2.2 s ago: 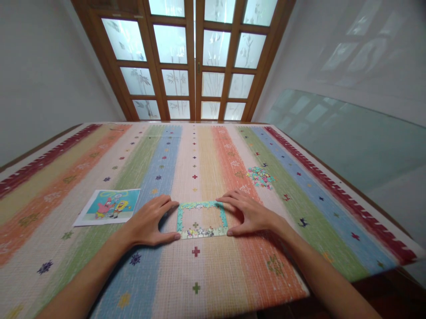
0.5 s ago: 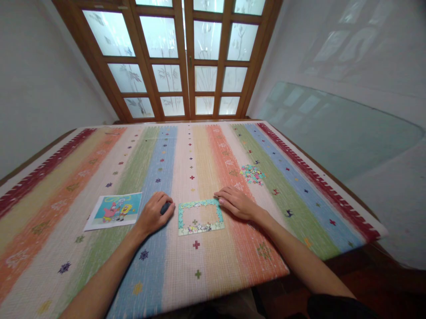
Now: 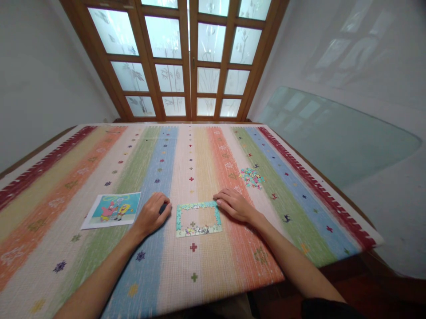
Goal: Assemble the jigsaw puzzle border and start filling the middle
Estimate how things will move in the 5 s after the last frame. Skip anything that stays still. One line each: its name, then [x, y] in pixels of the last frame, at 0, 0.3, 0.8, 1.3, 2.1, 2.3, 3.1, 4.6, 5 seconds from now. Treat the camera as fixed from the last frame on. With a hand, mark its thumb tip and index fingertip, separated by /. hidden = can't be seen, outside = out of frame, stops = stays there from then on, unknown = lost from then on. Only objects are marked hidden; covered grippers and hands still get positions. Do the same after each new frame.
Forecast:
right hand: [219, 202]/[213, 202] [223, 195]/[220, 195] [246, 180]/[248, 171] [247, 181]/[249, 172] [245, 183]/[242, 171] [255, 183]/[249, 176] [246, 183]/[241, 181] [254, 181]/[250, 182] [253, 182]/[249, 182]

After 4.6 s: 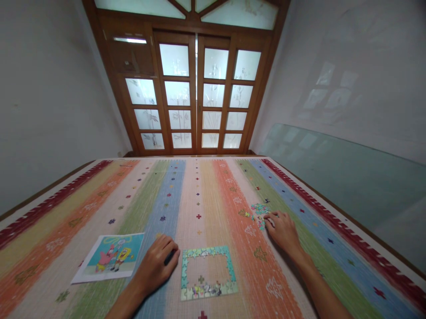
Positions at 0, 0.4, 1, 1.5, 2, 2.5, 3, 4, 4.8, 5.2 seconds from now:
left hand: [176, 249]/[177, 255] [177, 249]/[177, 255] [178, 249]/[175, 256] [177, 249]/[176, 255] [176, 247]/[177, 251] [168, 248]/[160, 268] [166, 250]/[164, 265] [170, 253]/[161, 277] stops
right hand: [268, 220]/[264, 220] [267, 220]/[263, 220] [265, 220]/[261, 219] [264, 220]/[263, 220] [264, 218]/[261, 217] [293, 216]/[295, 216] [290, 219]/[294, 225] [277, 232]/[279, 230] [280, 231]/[282, 229] [281, 231]/[285, 231]

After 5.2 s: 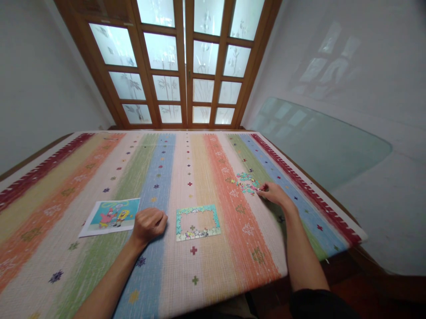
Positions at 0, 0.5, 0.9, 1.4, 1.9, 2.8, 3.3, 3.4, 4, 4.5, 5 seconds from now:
small pink and green puzzle piece: [258, 191] [242, 188] [198, 213] [193, 220] [220, 200] hidden hidden hidden hidden hidden hidden
small pale pink puzzle piece: hidden hidden hidden hidden hidden [253, 188] [238, 185] [223, 191] [190, 227] stops
right hand: [259, 192]/[261, 192] [242, 190]/[243, 191] [199, 215]/[199, 215] [195, 223]/[193, 222] [222, 200]/[221, 201] [253, 189]/[252, 190] [239, 186]/[238, 187] [225, 192]/[224, 193] [191, 229]/[189, 230] stops

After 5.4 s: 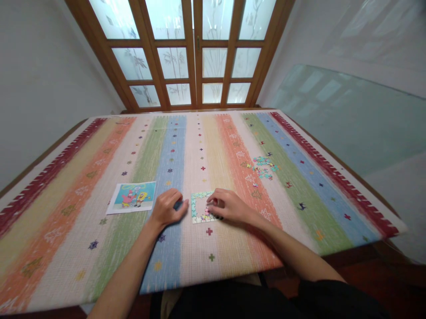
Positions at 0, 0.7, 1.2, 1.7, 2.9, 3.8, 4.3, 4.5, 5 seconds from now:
small bright pink puzzle piece: hidden hidden hidden hidden [274, 163] [266, 159] [220, 187] [209, 201] [201, 208]
left hand: [186, 200]/[181, 205] [203, 222]/[204, 194] [201, 220]/[203, 194] [202, 219]/[203, 194] [196, 206]/[200, 192] [196, 206]/[201, 193] [194, 203]/[199, 194] [194, 203]/[199, 194] [199, 212]/[200, 204]
right hand: [210, 207]/[208, 205] [227, 200]/[223, 191] [227, 221]/[218, 190] [227, 221]/[218, 191] [277, 163]/[273, 163] [261, 158]/[263, 164] [221, 188]/[220, 192] [210, 202]/[208, 204] [202, 205]/[203, 209]

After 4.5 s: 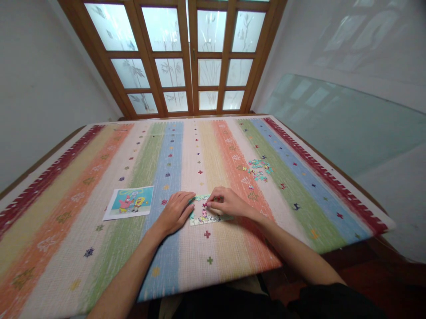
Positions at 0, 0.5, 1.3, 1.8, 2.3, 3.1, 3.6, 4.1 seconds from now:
small bright pink puzzle piece: [206, 204] [198, 210] [199, 211] stops
left hand: [192, 206]/[197, 197] [197, 215]/[198, 207] [196, 215]/[201, 210] [195, 214]/[199, 206] stops
right hand: [208, 204]/[206, 207] [199, 208]/[201, 212] [199, 214]/[198, 210] [202, 216]/[200, 212] [202, 217]/[201, 214] [200, 214]/[200, 215] [199, 214]/[200, 215] [209, 201]/[208, 203]

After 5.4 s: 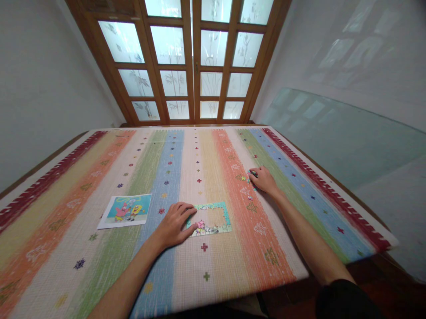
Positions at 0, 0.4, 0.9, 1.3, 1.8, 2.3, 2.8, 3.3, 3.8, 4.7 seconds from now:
small pink and blue puzzle piece: hidden [249, 172] [241, 176] [234, 189] stops
small turquoise puzzle piece: hidden hidden hidden hidden hidden hidden hidden [267, 181] [256, 189] [251, 184]
right hand: [250, 174]/[249, 173] [249, 173]/[248, 172] [243, 178]/[241, 176] [235, 190]/[233, 191] [259, 176]/[258, 172] [259, 178]/[257, 177] [263, 181]/[256, 176] [271, 184]/[262, 184] [256, 189]/[257, 190] [252, 185]/[253, 187]

